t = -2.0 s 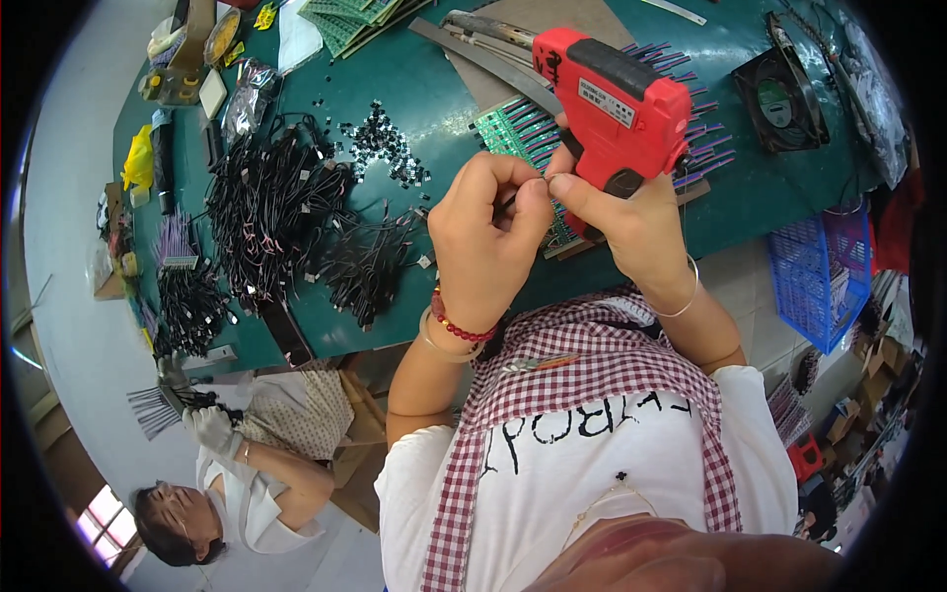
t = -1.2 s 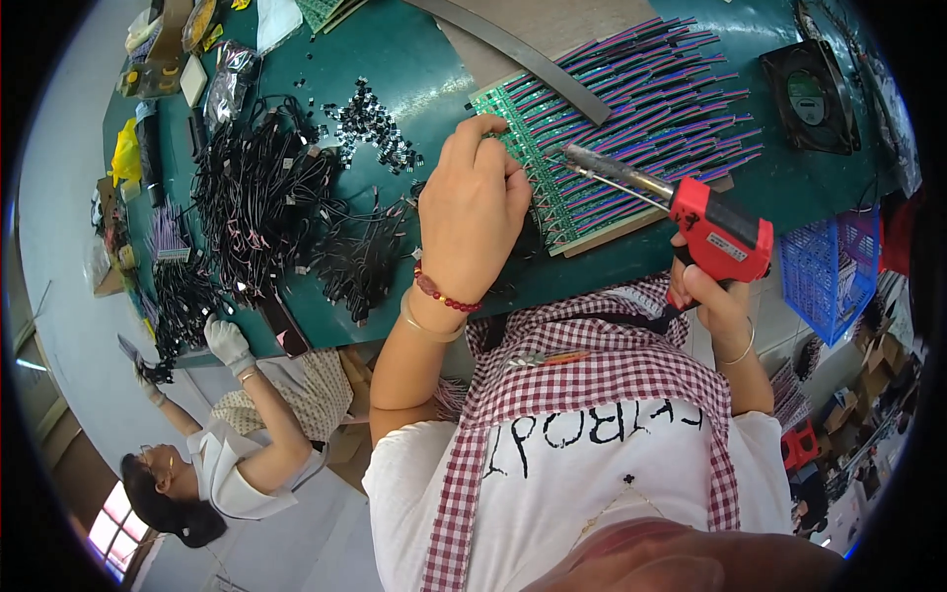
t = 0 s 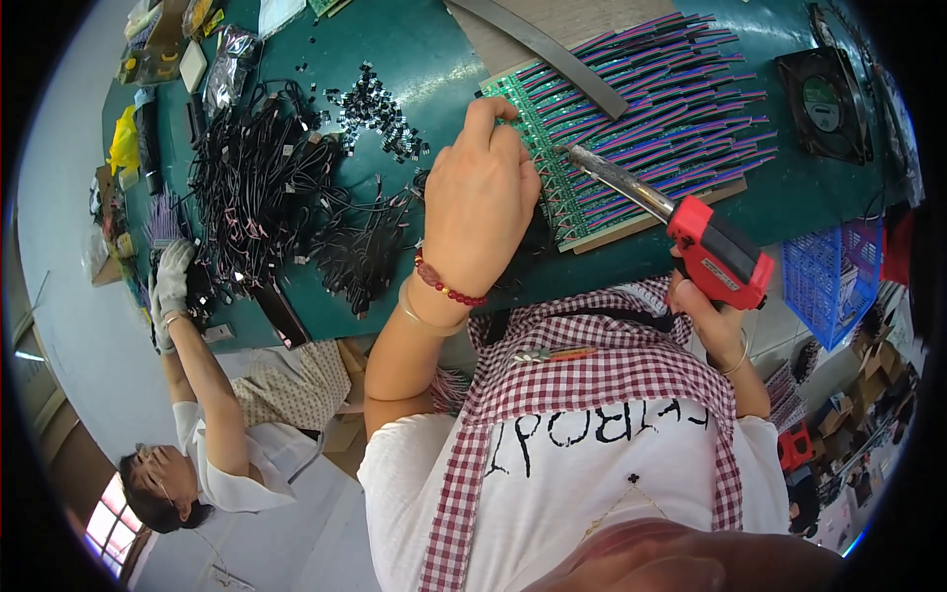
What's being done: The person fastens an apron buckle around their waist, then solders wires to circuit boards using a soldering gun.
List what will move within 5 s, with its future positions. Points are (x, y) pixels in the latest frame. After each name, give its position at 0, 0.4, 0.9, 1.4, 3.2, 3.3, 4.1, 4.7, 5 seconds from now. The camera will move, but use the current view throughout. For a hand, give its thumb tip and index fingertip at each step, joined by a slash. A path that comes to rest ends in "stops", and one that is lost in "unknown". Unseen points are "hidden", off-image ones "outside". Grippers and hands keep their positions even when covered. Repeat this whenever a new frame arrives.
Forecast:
red soldering gun: (715, 256) (708, 261) (705, 262) (716, 262) (727, 259) (728, 257) (748, 251) (779, 219) (782, 202)
black USB cable: (540, 182) (544, 177) (545, 176) (546, 174) (546, 175) (546, 175) (545, 175) (470, 193) (470, 193)
black USB cable: hidden hidden hidden hidden hidden hidden hidden (400, 204) (382, 195)
left hand: (521, 165)/(515, 160) (518, 161)/(512, 156) (518, 159)/(512, 154) (521, 156)/(513, 155) (523, 153)/(512, 150) (523, 152)/(512, 150) (520, 155)/(512, 149) (392, 224)/(382, 217) (390, 197)/(388, 193)
right hand: (679, 285)/(682, 242) (672, 290)/(676, 253) (671, 289)/(674, 271) (676, 290)/(682, 250) (680, 289)/(690, 241) (681, 288)/(691, 240) (704, 274)/(706, 230) (737, 245)/(735, 202) (736, 232)/(729, 178)

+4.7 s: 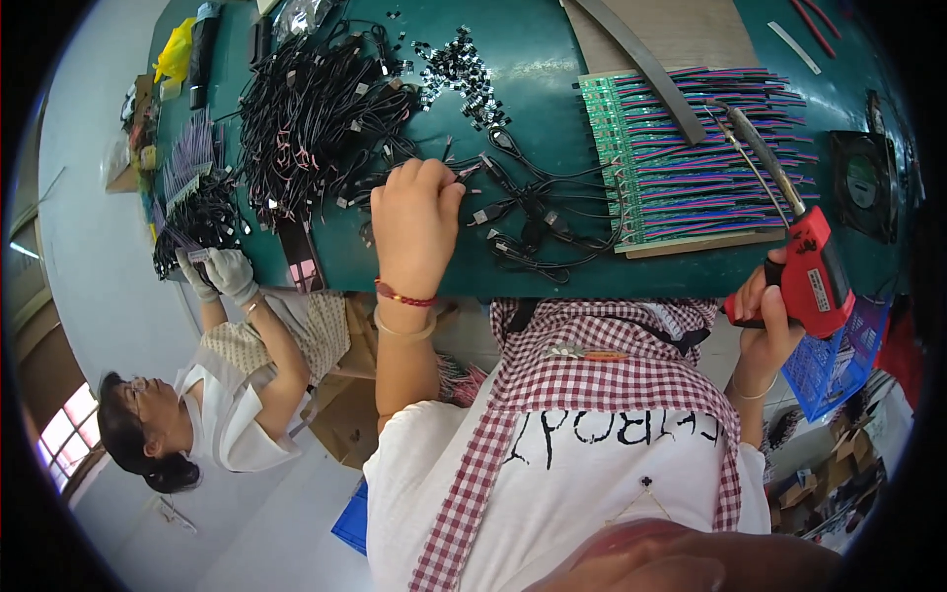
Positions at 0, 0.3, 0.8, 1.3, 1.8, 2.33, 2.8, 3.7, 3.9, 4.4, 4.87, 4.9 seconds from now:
red soldering gun: (811, 272) (820, 257) (755, 161) (767, 136) (766, 158) (762, 169) (738, 159) (745, 282) (741, 283) (752, 291) (740, 284) (740, 284)
black USB cable: (465, 172) (465, 153) (604, 201) (608, 215) (603, 221) (606, 211) (589, 233) (599, 164) stops
left hand: (451, 189)/(443, 179) (472, 157)/(469, 153) (644, 190)/(636, 184) (652, 204)/(648, 205) (655, 213)/(646, 199) (647, 212)/(645, 196) (648, 229)/(654, 221) (593, 154)/(592, 149) stops
right hand: (771, 287)/(776, 249) (778, 273)/(779, 225) (682, 198)/(695, 165) (710, 188)/(708, 131) (689, 212)/(706, 155) (682, 219)/(688, 191) (675, 214)/(680, 192) (704, 302)/(715, 268) (700, 304)/(713, 270) (710, 310)/(721, 269) (699, 305)/(708, 276) (698, 306)/(707, 278)

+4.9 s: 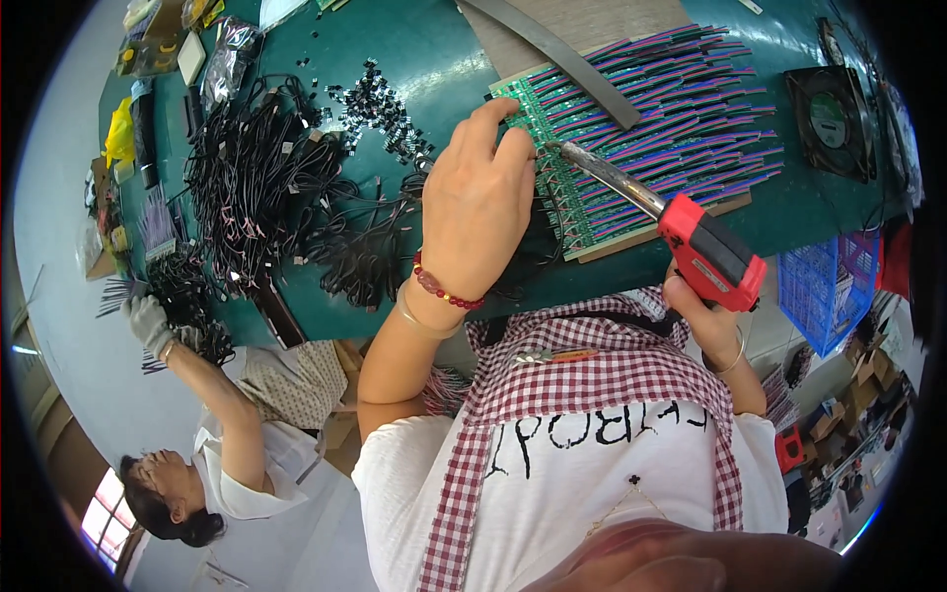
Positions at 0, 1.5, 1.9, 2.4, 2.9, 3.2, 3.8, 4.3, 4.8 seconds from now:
red soldering gun: (707, 253) (707, 261) (712, 261) (713, 260) (754, 241) (762, 232) (709, 143) (744, 107) (689, 153)
black USB cable: (536, 163) (534, 163) (536, 162) (535, 160) (458, 173) (458, 173) hidden hidden hidden
black USB cable: hidden hidden hidden hidden (392, 207) (392, 210) (500, 223) (521, 246) (545, 234)
left hand: (520, 157)/(518, 154) (515, 161)/(521, 149) (519, 155)/(522, 146) (517, 155)/(519, 145) (388, 213)/(377, 211) (393, 227)/(384, 225) (535, 197)/(518, 197) (565, 225)/(555, 228) (577, 222)/(563, 220)
right hand: (667, 285)/(670, 254) (670, 287)/(673, 274) (672, 291)/(677, 252) (670, 290)/(676, 255) (707, 266)/(712, 231) (716, 258)/(718, 223) (633, 206)/(642, 153) (663, 160)/(660, 142) (618, 223)/(624, 194)

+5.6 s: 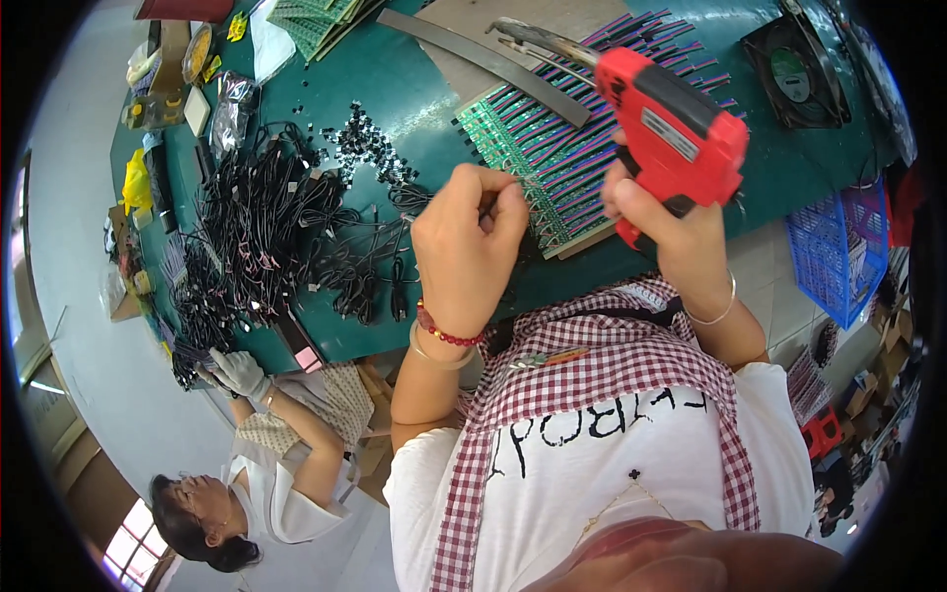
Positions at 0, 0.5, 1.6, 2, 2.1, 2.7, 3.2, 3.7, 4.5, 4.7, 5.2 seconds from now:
red soldering gun: (666, 130) (700, 204) (685, 211) (690, 212) (695, 213) (694, 212) (691, 217) (683, 218) (693, 215) (694, 215) (716, 212)
black USB cable: (488, 209) (488, 175) (510, 160) (511, 158) (511, 159) (510, 157) (511, 157) (512, 155) (512, 154) (512, 154) (468, 177)
left hand: (507, 187)/(497, 188) (487, 163)/(476, 164) (485, 156)/(477, 158) (484, 150)/(475, 155) (484, 150)/(475, 155) (482, 149)/(474, 153) (488, 154)/(477, 158) (490, 156)/(478, 159) unknown
right hand: (618, 195)/(619, 164) (666, 249)/(660, 210) (653, 256)/(654, 219) (653, 257)/(655, 222) (656, 257)/(658, 223) (657, 256)/(655, 218) (658, 258)/(656, 225) (653, 265)/(652, 228) (657, 262)/(659, 219) (656, 261)/(659, 220) (670, 254)/(668, 212)

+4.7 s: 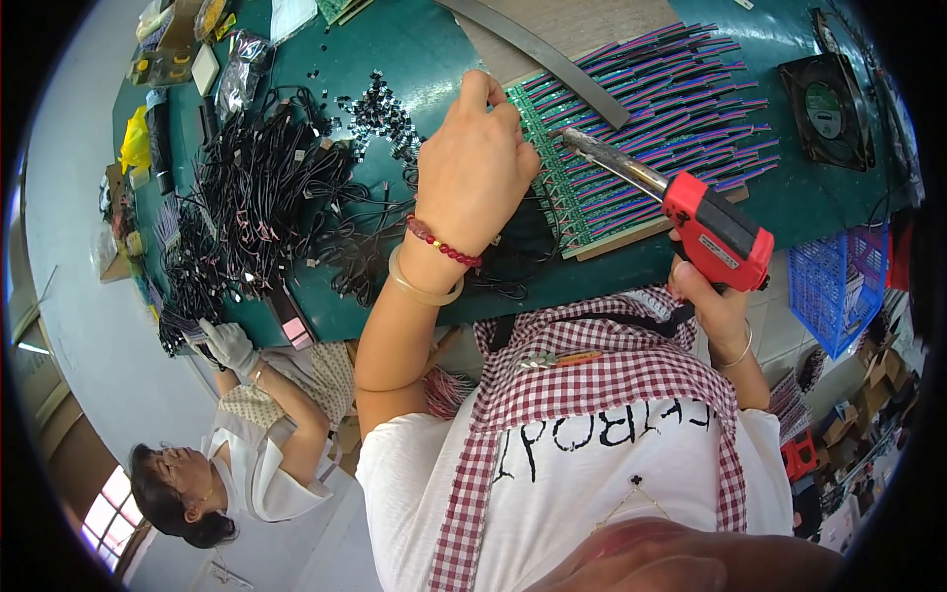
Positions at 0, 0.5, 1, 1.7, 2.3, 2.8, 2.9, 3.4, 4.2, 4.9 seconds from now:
red soldering gun: (715, 232) (738, 233) (768, 210) (702, 131) (708, 125) (720, 120) (700, 134) (731, 200) (722, 212) (720, 227)
black USB cable: (533, 144) (484, 163) (484, 163) hidden hidden hidden hidden hidden hidden hidden
black USB cable: hidden hidden (390, 211) (492, 223) (509, 246) (516, 244) (521, 226) (484, 139) (489, 143) (493, 139)
left hand: (519, 145)/(503, 148) (457, 163)/(441, 149) (392, 217)/(381, 215) (536, 197)/(530, 187) (548, 220)/(552, 210) (549, 213)/(545, 209) (553, 204)/(546, 195) (507, 131)/(502, 126) (511, 136)/(508, 131) (510, 128)/(502, 134)
right hand: (672, 273)/(678, 232) (688, 269)/(690, 226) (721, 241)/(716, 197) (635, 199)/(644, 126) (635, 190)/(639, 171) (649, 168)/(655, 152) (643, 196)/(646, 172) (694, 239)/(685, 197) (682, 256)/(680, 219) (676, 268)/(682, 234)

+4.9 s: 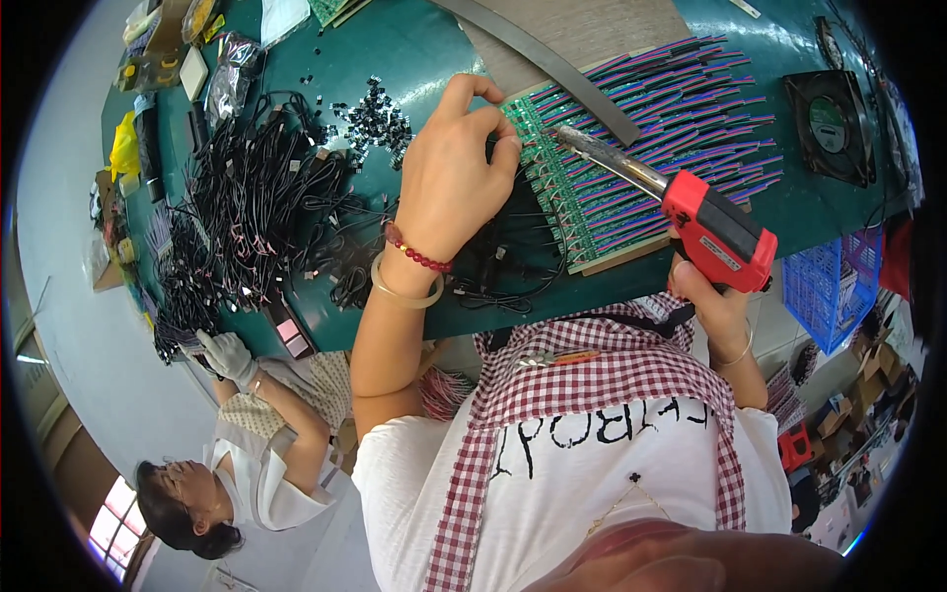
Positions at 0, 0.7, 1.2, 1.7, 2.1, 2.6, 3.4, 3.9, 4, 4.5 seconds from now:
red soldering gun: (715, 232) (704, 225) (721, 227) (718, 228) (713, 232) (735, 228) (742, 230) (710, 229) (702, 229) (689, 226)
black USB cable: (491, 148) (498, 146) (501, 144) (501, 143) (500, 149) (515, 138) (503, 138) (501, 139) (503, 139) (521, 137)
right hand: (672, 273)/(677, 239) (667, 267)/(672, 233) (676, 267)/(683, 227) (673, 268)/(681, 226) (670, 274)/(675, 233) (688, 262)/(690, 221) (698, 263)/(700, 219) (671, 267)/(674, 231) (664, 269)/(668, 233) (654, 267)/(659, 233)

